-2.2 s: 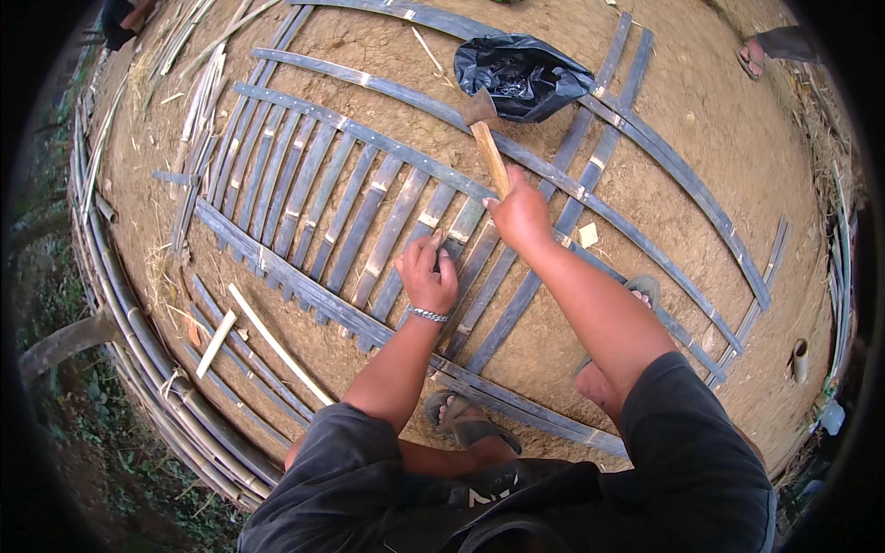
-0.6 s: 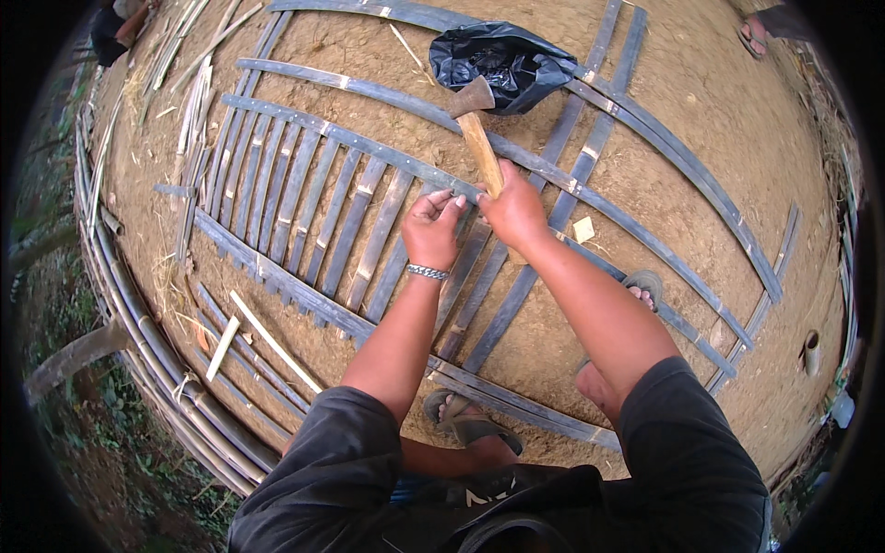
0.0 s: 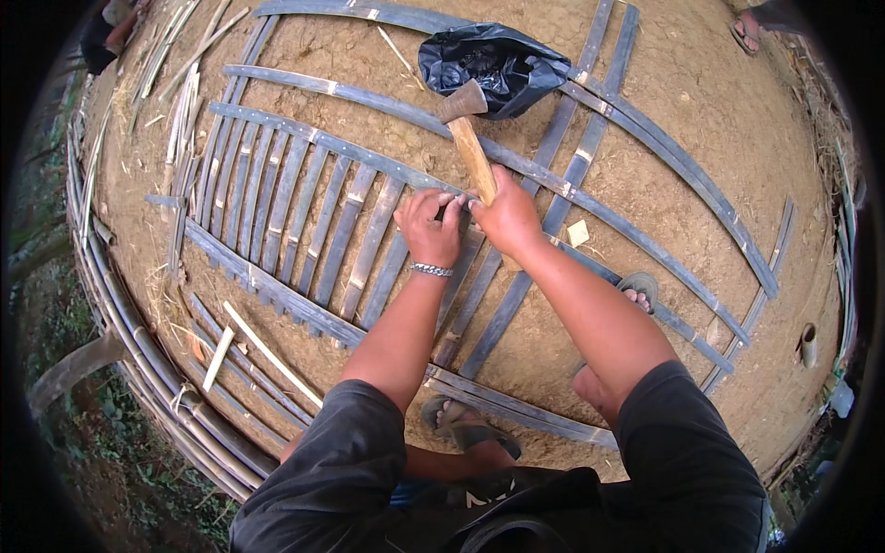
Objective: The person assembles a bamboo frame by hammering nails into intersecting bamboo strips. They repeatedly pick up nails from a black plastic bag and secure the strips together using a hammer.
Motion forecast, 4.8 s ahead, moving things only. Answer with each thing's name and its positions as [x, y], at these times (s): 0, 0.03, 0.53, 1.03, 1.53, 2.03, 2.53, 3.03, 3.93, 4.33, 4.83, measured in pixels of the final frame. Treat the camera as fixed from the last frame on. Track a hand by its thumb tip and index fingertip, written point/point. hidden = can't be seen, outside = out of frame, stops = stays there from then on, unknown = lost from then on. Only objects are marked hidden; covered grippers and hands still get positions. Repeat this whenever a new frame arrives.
wooden-handled hatchet hammer: [470, 147] [471, 147] [497, 181] [511, 229] [510, 236] [522, 235] [519, 186] [520, 181] [506, 241] [524, 235] [551, 255]
left hand: [458, 200]/[452, 198] [459, 200]/[453, 198] [463, 200]/[458, 201] [466, 205]/[460, 203] [467, 205]/[460, 205] [468, 205]/[459, 208] [455, 211]/[452, 197] [439, 219]/[417, 190] unknown
right hand: [471, 203]/[482, 176] [471, 203]/[483, 176] [497, 224]/[503, 199] [524, 265]/[525, 230] [524, 268]/[524, 232] [522, 270]/[522, 229] [521, 230]/[532, 200] [519, 224]/[530, 197] [511, 275]/[518, 238] [514, 273]/[527, 238] [502, 284]/[520, 250]

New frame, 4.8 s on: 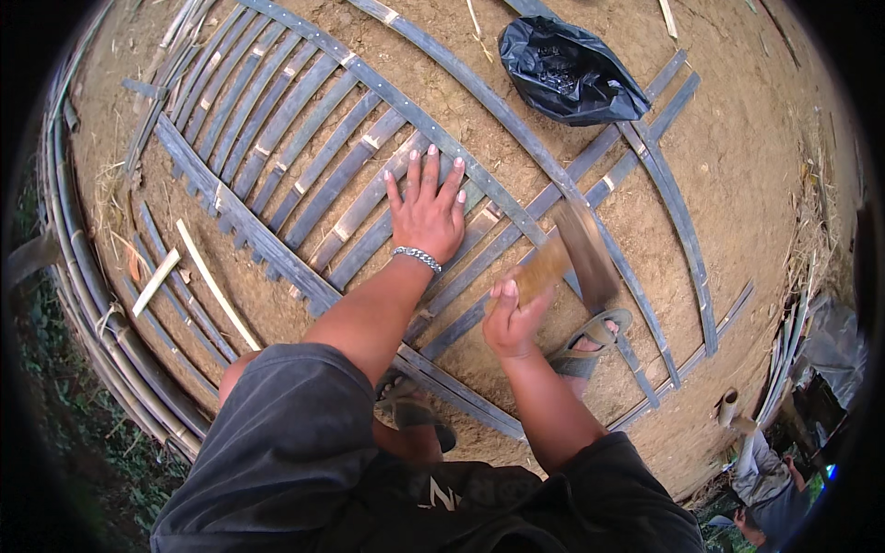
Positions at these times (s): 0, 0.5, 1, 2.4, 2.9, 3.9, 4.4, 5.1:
wooden-handled hatchet hammer: [550, 263] [510, 212] [502, 223] [516, 152] [510, 152] [517, 152] [510, 157] [518, 166]
left hand: [459, 195]/[457, 160] [458, 194]/[457, 160] [460, 197]/[459, 162] [445, 274]/[436, 256] [449, 268]/[443, 260] [446, 264]/[438, 254] [441, 265]/[436, 254] [492, 134]/[490, 113]
right hand: [496, 276]/[520, 248] [499, 258]/[523, 232] [501, 259]/[514, 233] [504, 210]/[526, 173] [508, 209]/[526, 172] [512, 210]/[531, 176] [505, 210]/[526, 179] [511, 209]/[529, 188]

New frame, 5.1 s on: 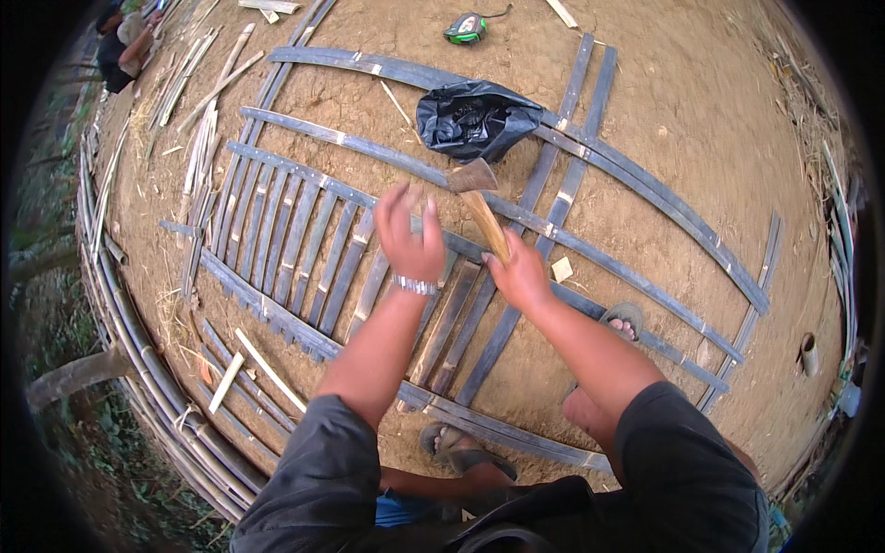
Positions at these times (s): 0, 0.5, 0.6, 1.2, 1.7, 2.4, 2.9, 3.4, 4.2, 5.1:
wooden-handled hatchet hammer: [484, 217] [503, 208] [504, 209] [504, 206] [518, 206] [526, 207] [528, 209] [517, 292] [524, 292] [537, 283]
small metal nail: hidden hidden hidden hidden [458, 256] [479, 257] [481, 253] stops
left hand: [437, 204]/[427, 188] [469, 129]/[467, 124] [467, 131]/[465, 126] [455, 115]/[451, 111] [461, 254]/[458, 252] [477, 256]/[475, 254] [481, 254]/[478, 252] [483, 255]/[479, 250] [484, 256]/[480, 251] [476, 273]/[457, 237]
right hand: [490, 256]/[501, 232] [495, 252]/[508, 231] [494, 252]/[507, 233] [495, 248]/[508, 232] [499, 245]/[511, 234] [506, 241]/[515, 228] [510, 246]/[520, 232] [520, 321]/[530, 291] [522, 323]/[530, 290] [530, 321]/[546, 292]

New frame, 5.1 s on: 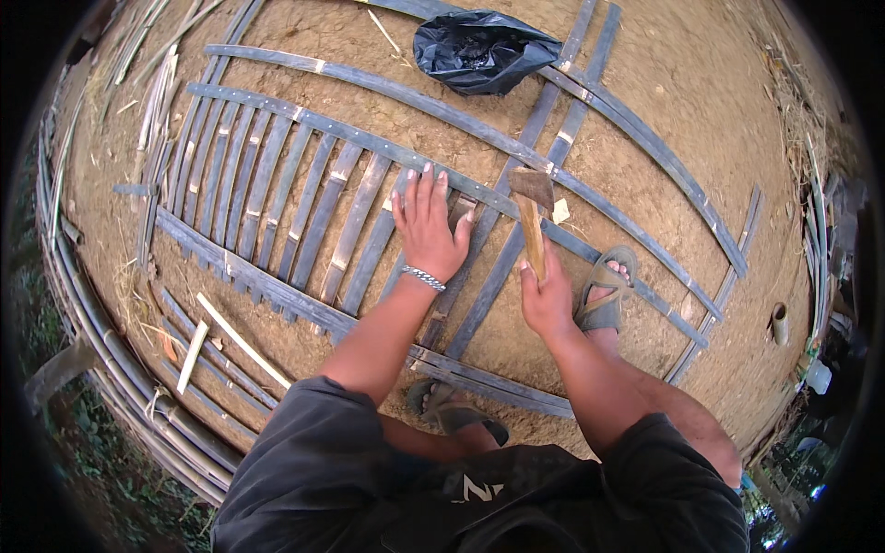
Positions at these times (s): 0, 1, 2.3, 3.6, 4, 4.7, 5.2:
wooden-handled hatchet hammer: [531, 224] [529, 225] [528, 226] [762, 442] [822, 305] [767, 282] [758, 335]
right hand: [524, 265]/[539, 234] [525, 258]/[535, 230] [527, 258]/[535, 228] [762, 479]/[773, 456] [811, 368]/[814, 333] [779, 326]/[776, 297] [770, 368]/[766, 337]

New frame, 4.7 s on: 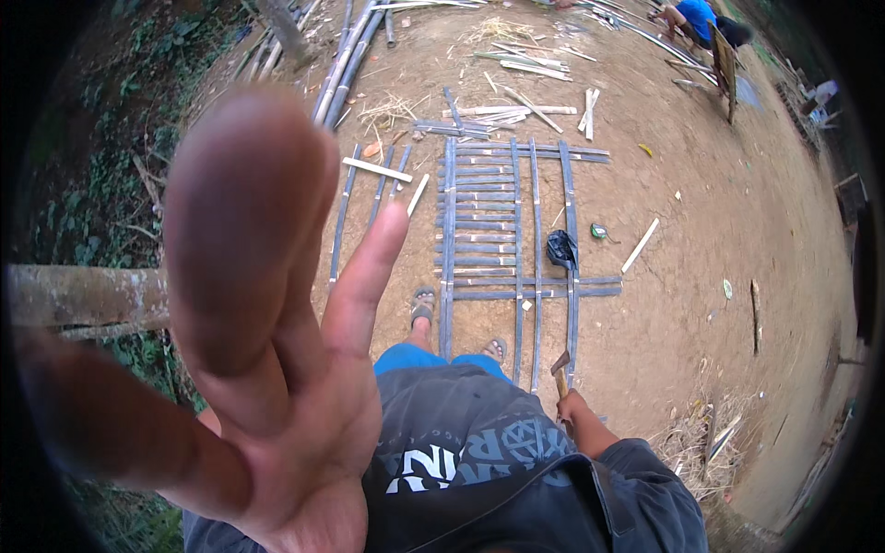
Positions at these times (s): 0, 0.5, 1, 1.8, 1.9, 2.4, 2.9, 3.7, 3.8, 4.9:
wooden-handled hatchet hammer: [561, 383] [543, 375] [537, 396] [527, 350] [496, 312] [480, 339] [478, 426] [469, 252] [473, 252] [578, 247]
black plastic bag of nails: [560, 249] [560, 249] [560, 249] [560, 249] [560, 249] [560, 249] [560, 249] [560, 249] [560, 249] [558, 229]
right hand: [554, 407]/[561, 400] [539, 394]/[545, 388] [537, 421]/[545, 411] [516, 367]/[525, 366] [479, 333]/[485, 330] [464, 358]/[477, 352] [461, 430]/[459, 431] [447, 257]/[455, 269] [453, 255]/[461, 267] [570, 240]/[578, 243]

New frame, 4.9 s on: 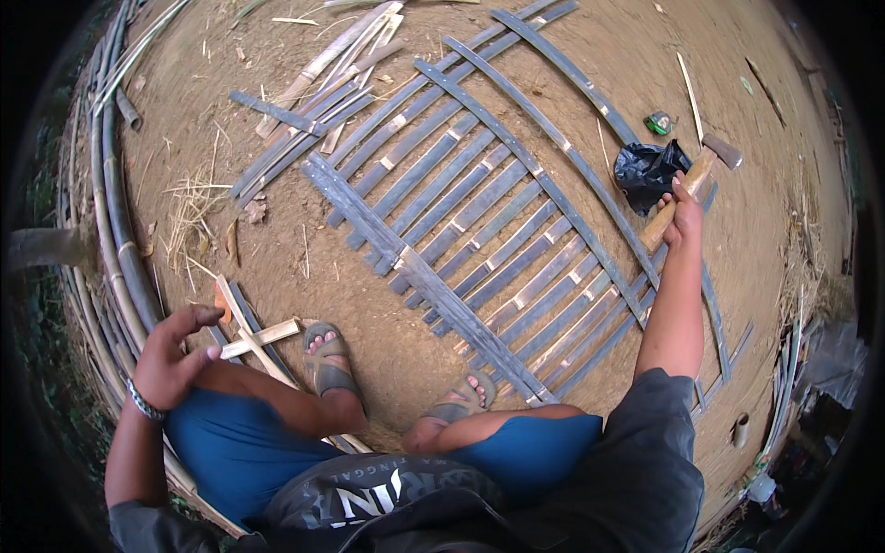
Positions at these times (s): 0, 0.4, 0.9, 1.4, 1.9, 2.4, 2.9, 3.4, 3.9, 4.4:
wooden-handled hatchet hammer: [690, 182] [661, 105] [566, 170] [523, 278] [457, 273] [475, 303] [565, 253] [572, 191] [517, 126] [558, 97]
black plastic bag of nails: [649, 173] [581, 95] [483, 142] stops
left hand: [220, 352]/[216, 314] [279, 272]/[279, 263] [347, 225]/[335, 209] [351, 229]/[340, 212] [353, 229]/[343, 214] [365, 228]/[366, 189] [368, 271]/[385, 212] [364, 275]/[386, 214] [361, 276]/[384, 212] [448, 204]/[459, 184]
right hand: [674, 178]/[675, 172] [639, 103]/[634, 95] [547, 168]/[548, 157] [498, 290]/[508, 275] [439, 303]/[448, 291] [456, 321]/[462, 320] [534, 262]/[545, 268] [537, 208]/[548, 202] [496, 154]/[501, 141] [521, 123]/[538, 113]

